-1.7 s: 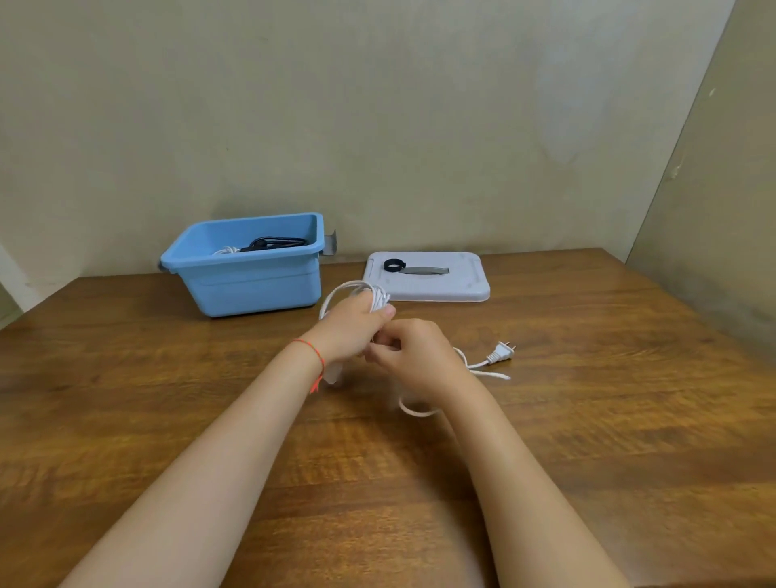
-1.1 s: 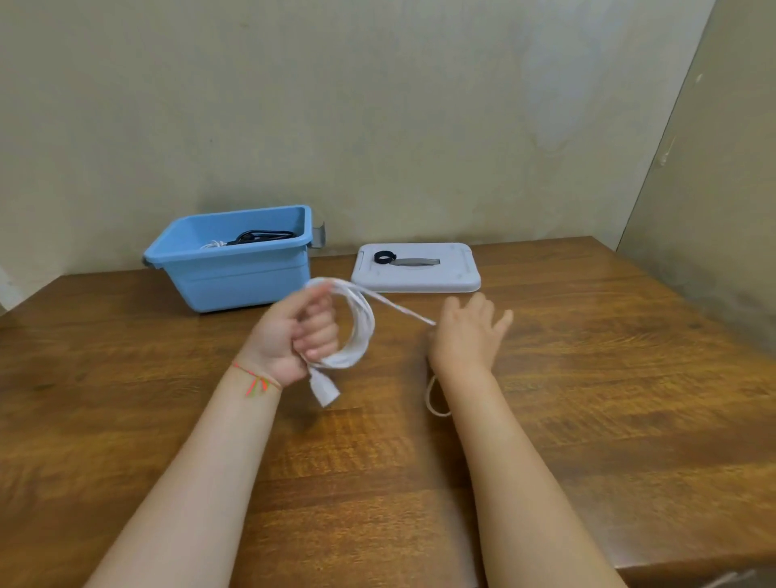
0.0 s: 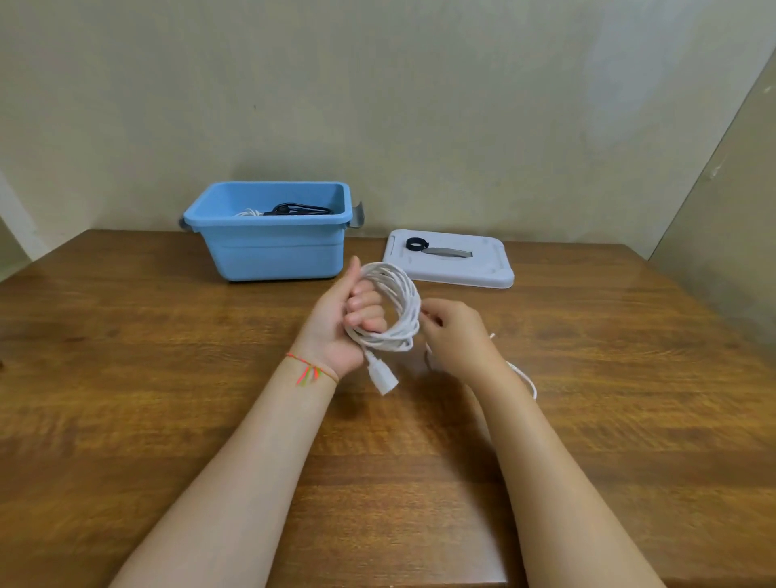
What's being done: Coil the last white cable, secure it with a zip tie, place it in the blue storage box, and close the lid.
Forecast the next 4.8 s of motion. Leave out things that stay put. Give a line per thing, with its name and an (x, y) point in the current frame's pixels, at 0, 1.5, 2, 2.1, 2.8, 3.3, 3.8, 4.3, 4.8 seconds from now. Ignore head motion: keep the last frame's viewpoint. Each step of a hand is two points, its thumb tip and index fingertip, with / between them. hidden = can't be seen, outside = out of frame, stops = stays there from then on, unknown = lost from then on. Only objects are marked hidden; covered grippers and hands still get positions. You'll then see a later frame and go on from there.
white extension cable: (390, 308) (349, 266) (372, 306) (379, 313) (357, 306) (359, 295) (350, 309) (365, 316) (355, 311)
left hand: (358, 261)/(355, 294) (370, 264)/(379, 297) (406, 312)/(377, 335) (408, 321)/(380, 337) (370, 313)/(355, 324) (374, 301)/(360, 319) (365, 299)/(352, 309) (388, 282)/(379, 302) (364, 272)/(363, 290)
right hand: (413, 315)/(407, 329) (367, 348)/(359, 355) (410, 329)/(414, 313) (414, 325)/(426, 306) (476, 279)/(456, 276) (481, 297)/(481, 279) (415, 342)/(417, 340) (388, 320)/(387, 310) (396, 313)/(420, 318)

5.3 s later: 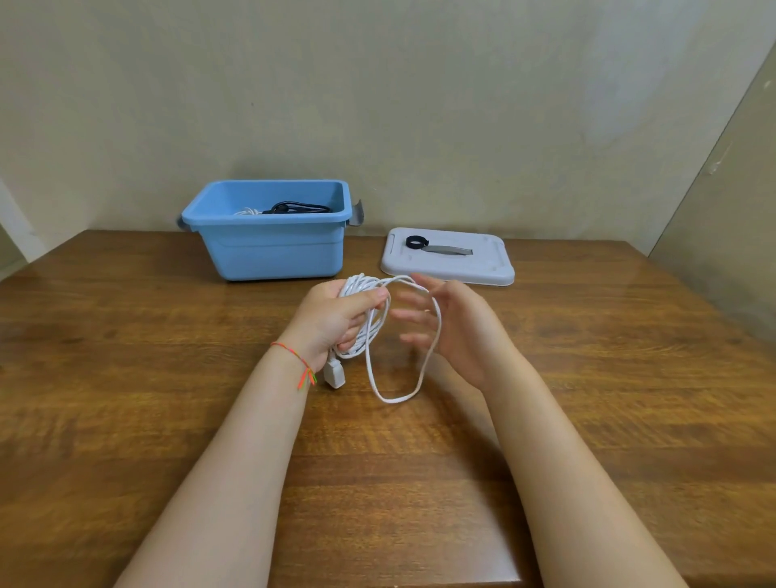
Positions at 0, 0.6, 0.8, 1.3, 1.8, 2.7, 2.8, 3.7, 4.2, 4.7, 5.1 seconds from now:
white extension cable: (366, 318) (364, 317) (352, 304) (375, 330) (393, 336) (356, 272) (371, 321) (361, 298) (347, 304) (359, 313) (375, 324)
left hand: (387, 292)/(380, 306) (379, 287)/(382, 304) (355, 273)/(352, 282) (391, 305)/(379, 312) (398, 295)/(381, 317) (377, 266)/(369, 295) (390, 276)/(380, 306) (335, 252)/(333, 279) (360, 270)/(352, 271) (367, 279)/(364, 287) (396, 294)/(401, 297)
right hand: (425, 293)/(406, 283) (420, 295)/(425, 286) (452, 313)/(446, 312) (403, 300)/(399, 289) (415, 289)/(406, 289) (365, 338)/(362, 345) (374, 323)/(372, 332) (397, 324)/(382, 331) (368, 343)/(360, 324) (352, 331)/(374, 309) (360, 341)/(365, 324)

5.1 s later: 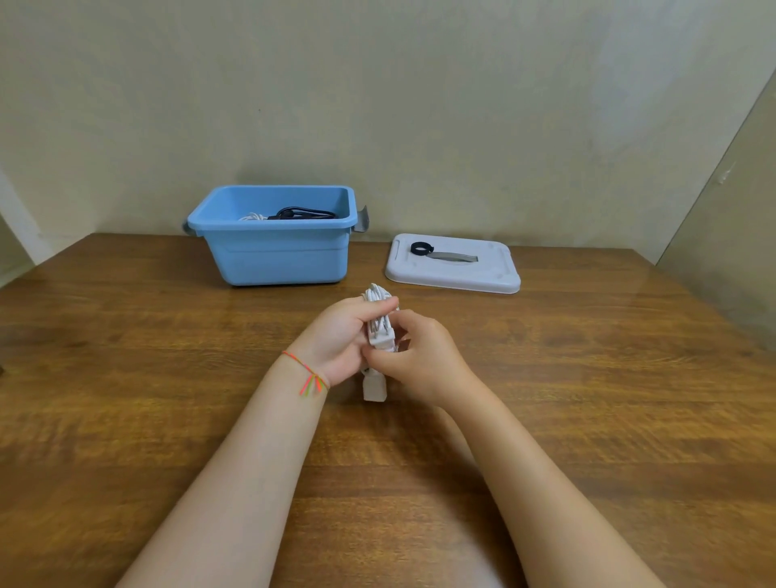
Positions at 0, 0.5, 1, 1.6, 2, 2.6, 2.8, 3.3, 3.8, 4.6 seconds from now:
white extension cable: (380, 332) (421, 305) (414, 328) (405, 364) (412, 374) (415, 366) (414, 348) (393, 308) (393, 336) (397, 376)
black cable tie strap: (421, 249) (421, 249) (421, 249) (421, 249) (421, 249) (421, 249) (421, 249) (419, 247) (416, 261) (404, 331)
left hand: (401, 302)/(406, 304) (405, 302)/(412, 291) (418, 329)/(413, 309) (414, 338)/(420, 336) (407, 334)/(414, 336) (421, 322)/(414, 319) (419, 302)/(413, 301) (393, 275)/(387, 276) (396, 303)/(391, 303) (395, 305)/(393, 330)
right hand: (364, 349)/(369, 332) (407, 313)/(405, 315) (411, 308)/(407, 316) (406, 305)/(401, 306) (399, 316)/(402, 329) (419, 304)/(419, 323) (417, 286)/(418, 308) (431, 249)/(420, 243) (428, 258)/(429, 263) (427, 318)/(406, 327)

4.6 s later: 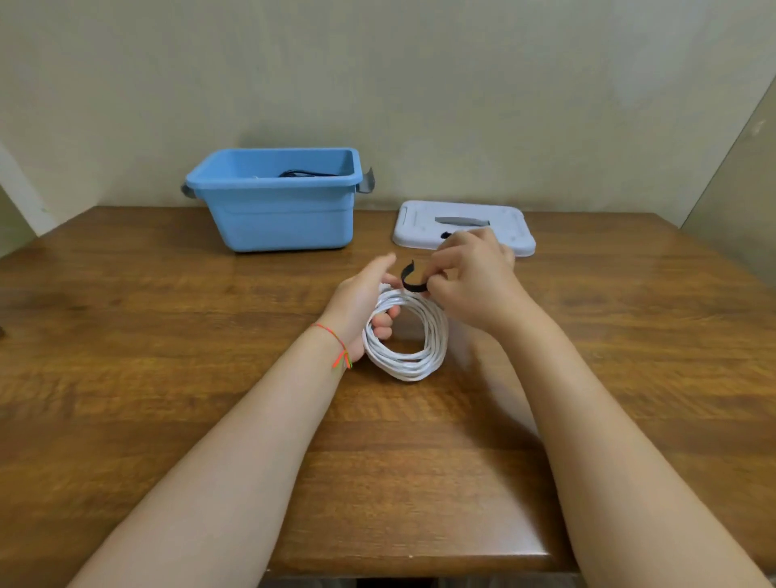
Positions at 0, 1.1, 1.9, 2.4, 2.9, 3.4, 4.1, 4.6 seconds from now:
white extension cable: (406, 336) (392, 332) (391, 332) (390, 332) (397, 328) (402, 330) (405, 337) (400, 330)
black cable tie strap: (413, 284) (417, 282) (398, 297) (402, 286) (421, 286) (423, 282) (415, 266) (399, 262)
left hand: (404, 261)/(401, 289) (384, 271)/(384, 281) (372, 268)/(388, 280) (388, 272)/(389, 286) (394, 274)/(403, 280) (400, 282)/(403, 276) (399, 291)/(403, 288) (403, 275)/(399, 277)
right hand: (437, 272)/(415, 282) (403, 287)/(400, 288) (394, 298)/(404, 274) (393, 293)/(406, 264) (394, 288)/(396, 269) (405, 283)/(411, 268) (410, 271)/(422, 269) (399, 259)/(405, 260)

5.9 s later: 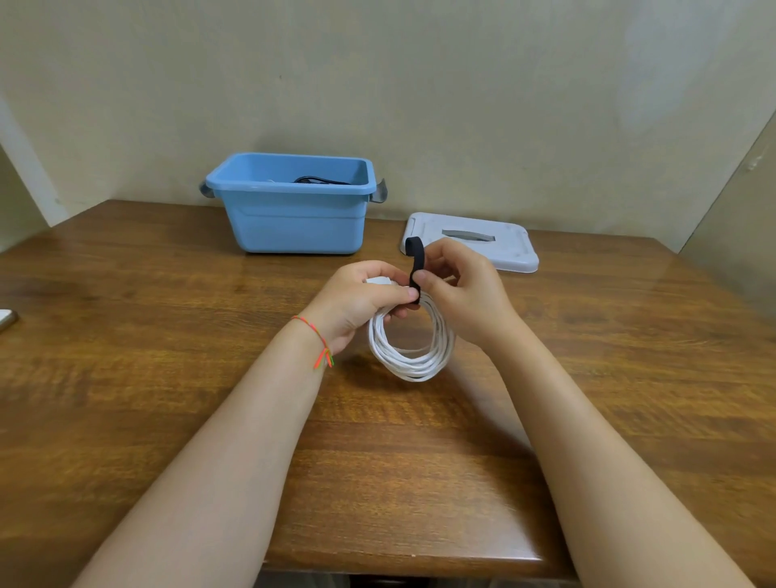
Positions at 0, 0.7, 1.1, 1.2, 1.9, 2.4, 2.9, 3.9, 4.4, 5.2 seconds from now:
white extension cable: (411, 339) (415, 341) (414, 348) (417, 349) (422, 348) (414, 335) (414, 339) (394, 291) (361, 176) (284, 151)
black cable tie strap: (417, 262) (424, 268) (430, 284) (432, 290) (418, 315) (411, 289) (413, 292) (409, 248) (391, 152) (299, 148)
blue storage box: (293, 205) (293, 205) (293, 205) (293, 205) (293, 205) (293, 205) (293, 205) (293, 205) (292, 197) (323, 228)
left hand: (415, 294)/(412, 285) (419, 298)/(418, 292) (428, 307)/(423, 297) (430, 310)/(426, 295) (423, 300)/(425, 294) (409, 299)/(404, 290) (408, 299)/(408, 297) (401, 252)/(385, 236) (304, 181)/(305, 173) (244, 102)/(263, 104)
right hand: (418, 272)/(417, 268) (423, 277)/(425, 280) (424, 295)/(421, 300) (429, 302)/(420, 306) (424, 279)/(426, 307) (399, 296)/(416, 297) (411, 293)/(417, 286) (394, 257)/(406, 261) (379, 168)/(395, 181) (296, 165)/(306, 181)

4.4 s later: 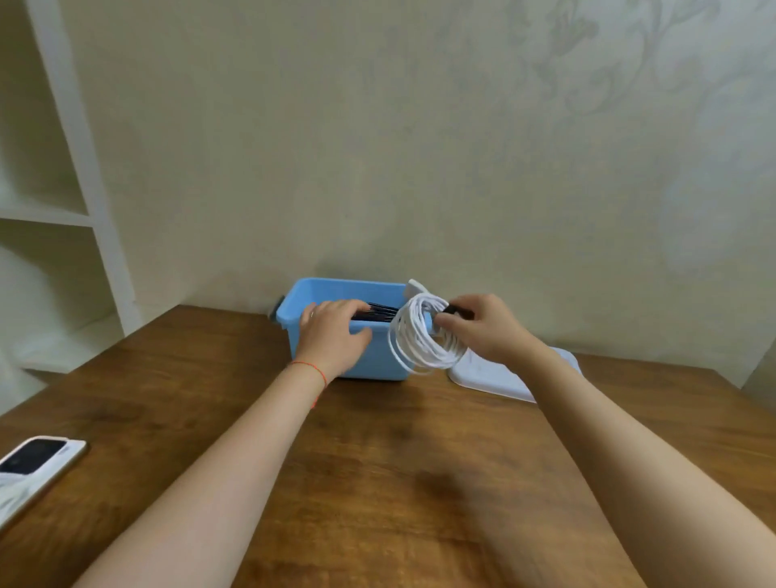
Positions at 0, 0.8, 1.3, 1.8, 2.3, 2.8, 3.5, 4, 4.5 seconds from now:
white extension cable: (426, 332) (357, 308) (357, 322) (357, 337) (357, 349) (357, 349) hidden hidden hidden
black cable tie strap: (455, 312) (368, 300) (371, 314) (374, 330) (377, 344) (377, 344) hidden hidden hidden
blue storage box: (352, 331) (382, 368) (382, 368) (389, 366) (405, 379) stops
white lid with gray handle: (514, 371) (514, 371) (514, 371) (514, 371) (546, 376) (596, 370) (383, 328) (432, 327) (435, 328)
left hand: (367, 322)/(367, 312) (328, 269)/(341, 263) (378, 348)/(368, 351) (376, 329)/(373, 344) (524, 381)/(533, 362) (536, 356)/(535, 324) (329, 333)/(321, 324) (386, 331)/(343, 335) (379, 335)/(380, 329)
right hand: (440, 318)/(456, 332) (361, 310)/(369, 324) (371, 332)/(388, 339) (448, 303)/(431, 306) (508, 403)/(518, 369) (527, 366)/(568, 345) (360, 365)/(355, 319) (413, 324)/(408, 321) (480, 325)/(510, 343)

